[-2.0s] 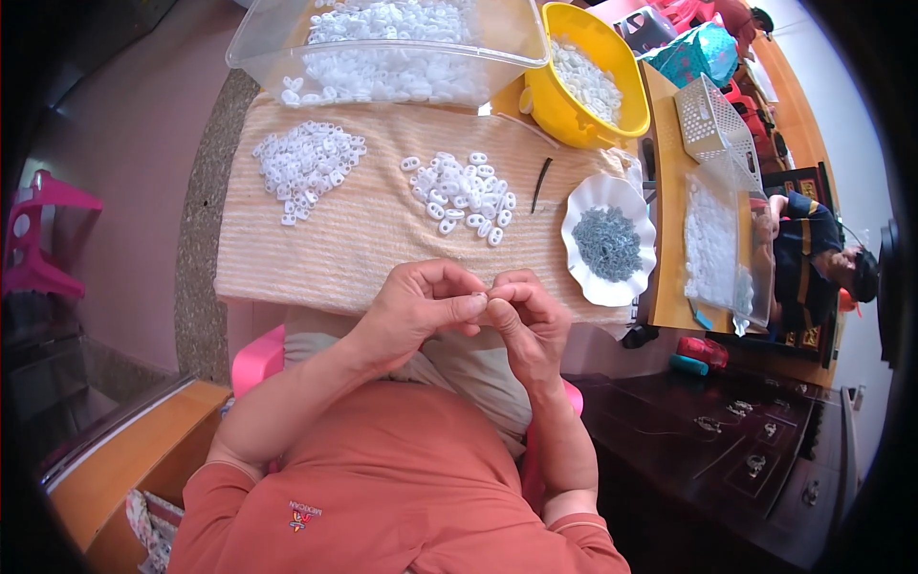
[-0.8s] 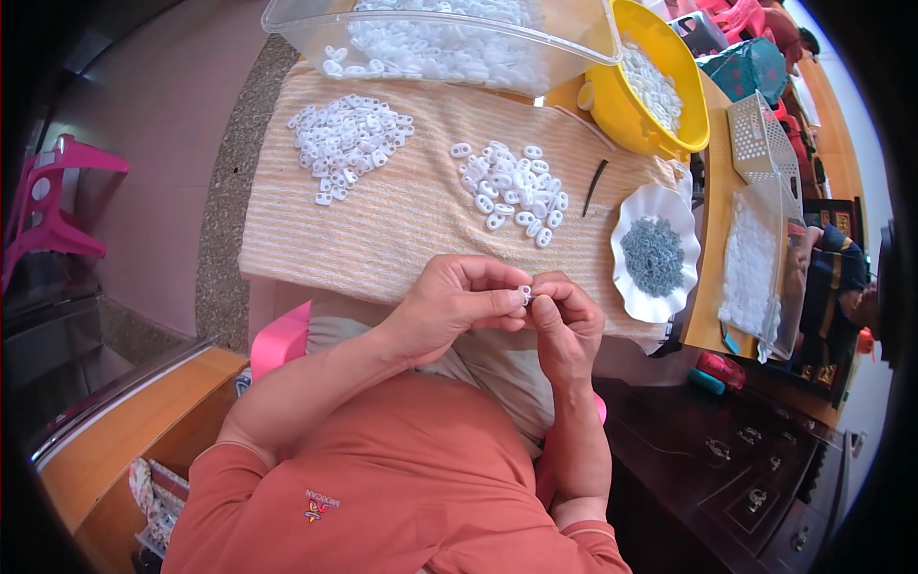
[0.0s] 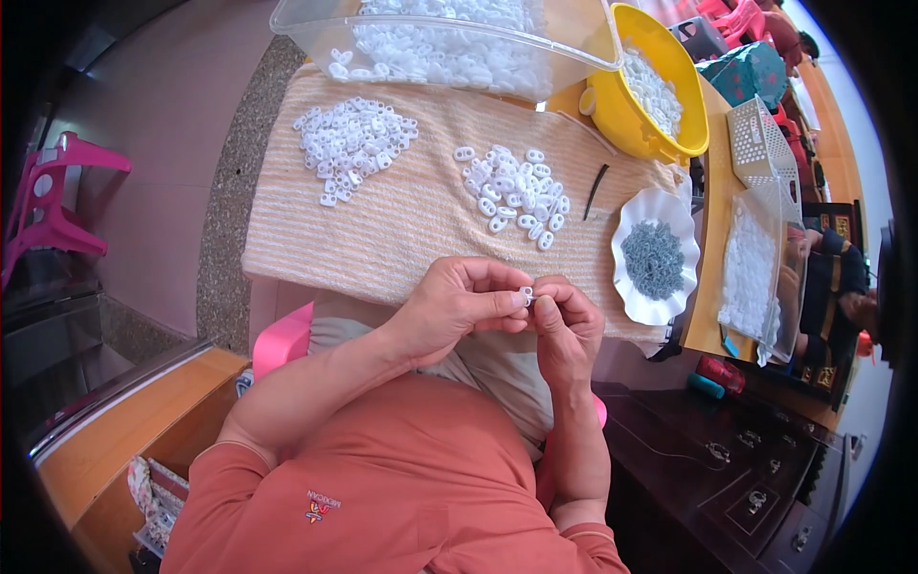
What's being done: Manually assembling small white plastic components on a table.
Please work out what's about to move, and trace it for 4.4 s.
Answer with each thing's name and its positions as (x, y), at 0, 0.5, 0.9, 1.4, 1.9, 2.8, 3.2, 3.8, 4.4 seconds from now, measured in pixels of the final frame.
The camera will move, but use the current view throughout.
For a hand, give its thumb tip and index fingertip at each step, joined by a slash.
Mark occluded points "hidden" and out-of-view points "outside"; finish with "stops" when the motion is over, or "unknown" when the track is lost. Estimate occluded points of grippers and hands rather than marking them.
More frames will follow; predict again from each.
small white plastic cord-lock insert: (526, 296) (526, 294) (525, 296) (522, 295) (526, 294) (526, 294) (519, 280) stops
tiny metal spring: (532, 300) (532, 298) (531, 299) (532, 296) (533, 294) (534, 292) (530, 281) stops
left hand: (518, 295)/(529, 284) (519, 295)/(529, 285) (518, 297)/(528, 287) (518, 299)/(525, 287) (520, 296)/(527, 283) (519, 295)/(526, 283) (512, 281)/(517, 273) stops
right hand: (538, 300)/(534, 299) (538, 299)/(534, 299) (536, 299)/(532, 298) (532, 300)/(528, 298) (538, 298)/(530, 292) (547, 294)/(536, 283) (560, 257)/(563, 244) (544, 247)/(551, 236) (549, 262)/(548, 242)

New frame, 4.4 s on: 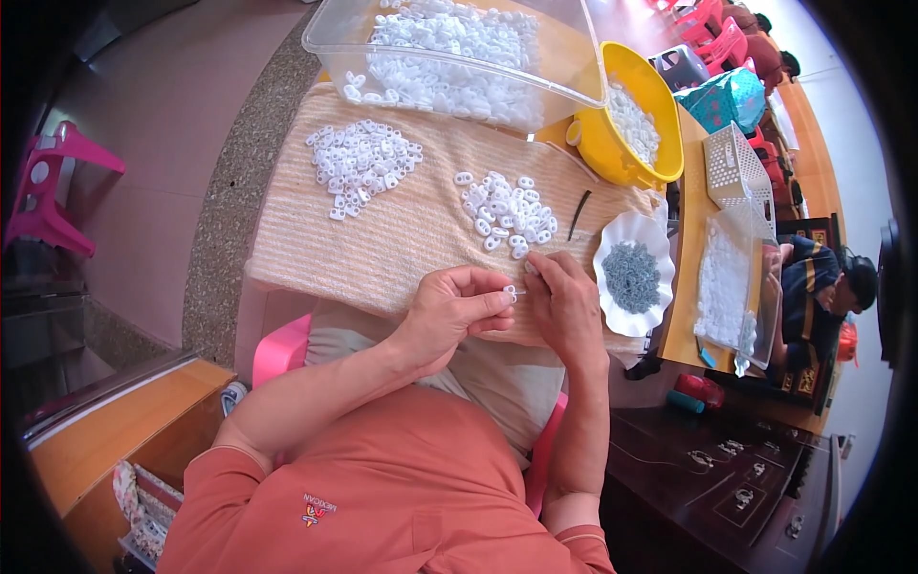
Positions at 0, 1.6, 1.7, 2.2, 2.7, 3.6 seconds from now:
white oval two-hole cord-lock shell: (531, 267) (531, 295) (529, 295) (531, 295) (531, 297) (524, 302)
right hand: (536, 278)/(535, 260) (531, 308)/(529, 279) (528, 309)/(527, 280) (529, 312)/(528, 282) (529, 312)/(528, 283) (524, 317)/(520, 286)

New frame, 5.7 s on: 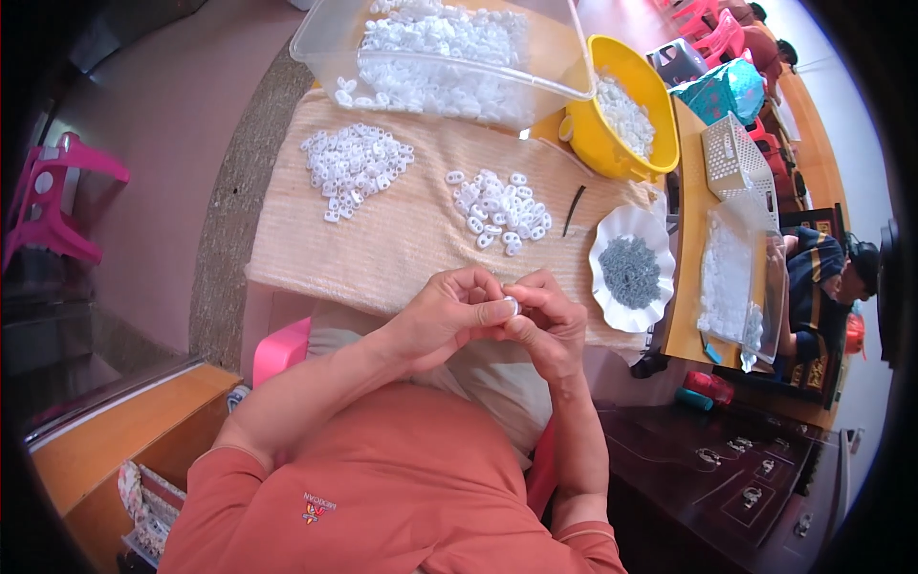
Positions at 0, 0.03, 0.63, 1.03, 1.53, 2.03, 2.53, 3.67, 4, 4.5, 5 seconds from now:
small white plastic cord-lock insert: (509, 304) (509, 302) (556, 273) (658, 136) hidden hidden hidden hidden hidden hidden hidden
white oval two-hole cord-lock shell: (514, 306) (513, 303) (559, 271) (660, 136) hidden hidden hidden hidden hidden hidden hidden
left hand: (505, 303)/(501, 301) (504, 303)/(501, 300) (499, 286)/(498, 288) (503, 295)/(501, 299) (503, 294)/(498, 295) (500, 291)/(493, 291) (500, 290)/(493, 287) (474, 263)/(472, 257) (384, 199)/(380, 185) (372, 188)/(368, 189) (376, 187)/(367, 188)
right hand: (504, 321)/(507, 293) (506, 320)/(509, 292) (554, 274)/(558, 263) (658, 141)/(660, 138) (593, 219)/(598, 209) (558, 250)/(560, 235) (585, 248)/(590, 237) (529, 261)/(533, 244) (538, 286)/(544, 270) (541, 316)/(546, 304) (591, 309)/(602, 297)

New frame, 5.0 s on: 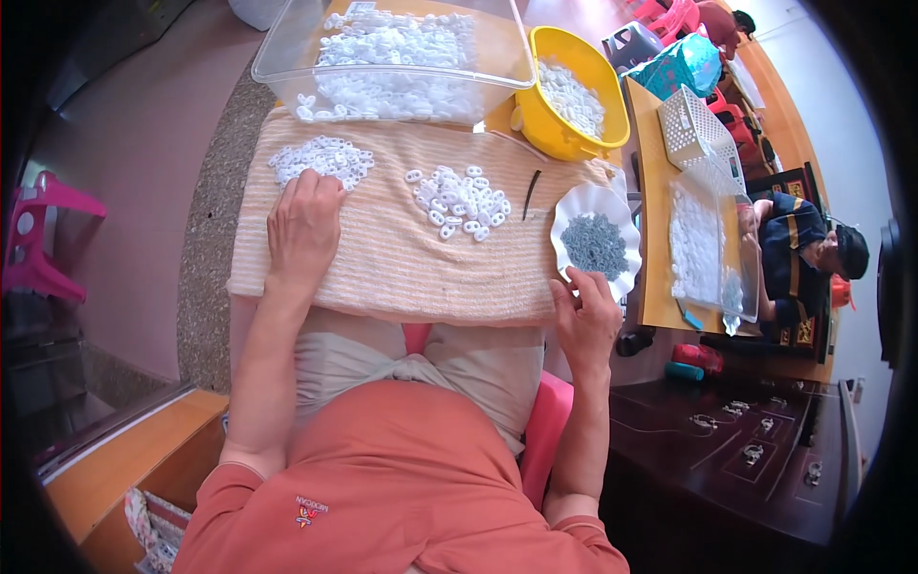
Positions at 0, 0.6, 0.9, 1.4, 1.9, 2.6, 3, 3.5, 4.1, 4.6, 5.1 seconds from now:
small white plastic cord-lock insert: hidden hidden hidden hidden hidden (396, 207) (433, 240) (447, 251) (461, 271) stops
tiny metal spring: hidden hidden hidden hidden hidden hidden hidden (503, 272) (471, 278) stops
left hand: (341, 193)/(332, 195) (347, 184)/(339, 183) (344, 177)/(336, 175) (353, 194)/(348, 191) (352, 205)/(346, 200) (393, 212)/(392, 206) (425, 244)/(422, 236) (440, 258)/(447, 246) (451, 269)/(460, 263) stops
right hand: (558, 286)/(568, 273) (565, 278)/(569, 273) (573, 279)/(575, 271) (562, 278)/(567, 275) (556, 282)/(560, 279) (551, 281)/(554, 280) (543, 285)/(544, 289) (513, 273)/(506, 273) (477, 276)/(471, 272) stops

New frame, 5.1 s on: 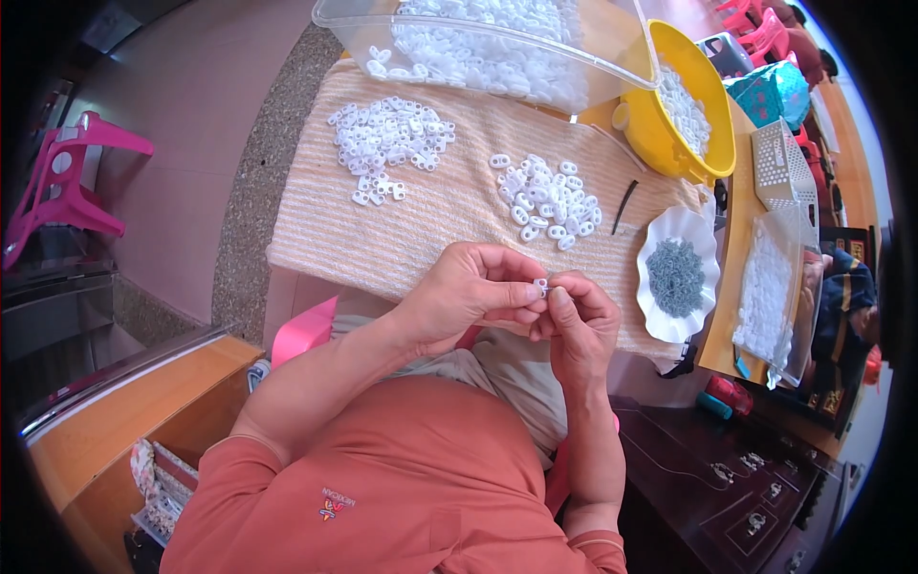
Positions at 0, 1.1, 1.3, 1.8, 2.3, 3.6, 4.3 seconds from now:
right hand: (557, 290)/(549, 284) (559, 286)/(549, 280) (557, 286)/(547, 280) (556, 289)/(545, 285) (556, 291)/(543, 280) (573, 261)/(583, 258) (590, 258)/(591, 244)

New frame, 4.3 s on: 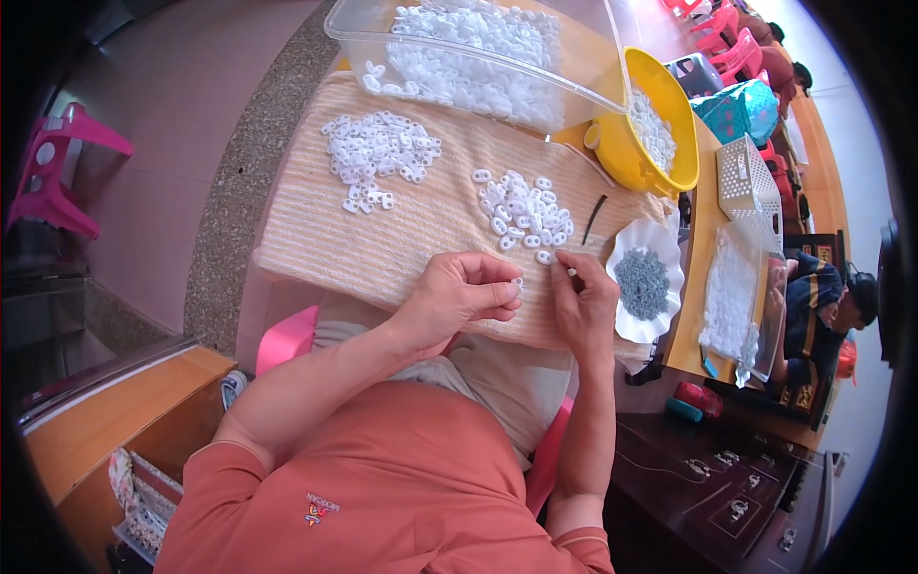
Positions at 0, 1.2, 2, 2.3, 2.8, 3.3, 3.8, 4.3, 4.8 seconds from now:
white oval two-hole cord-lock shell: (544, 257) hidden (547, 279) (538, 286) (538, 289) (531, 291) stops
right hand: (562, 266)/(563, 254) (557, 272)/(551, 252) (543, 293)/(545, 271) (539, 295)/(540, 269) (537, 302)/(538, 274) (534, 302)/(533, 274) (529, 305)/(526, 278) stops

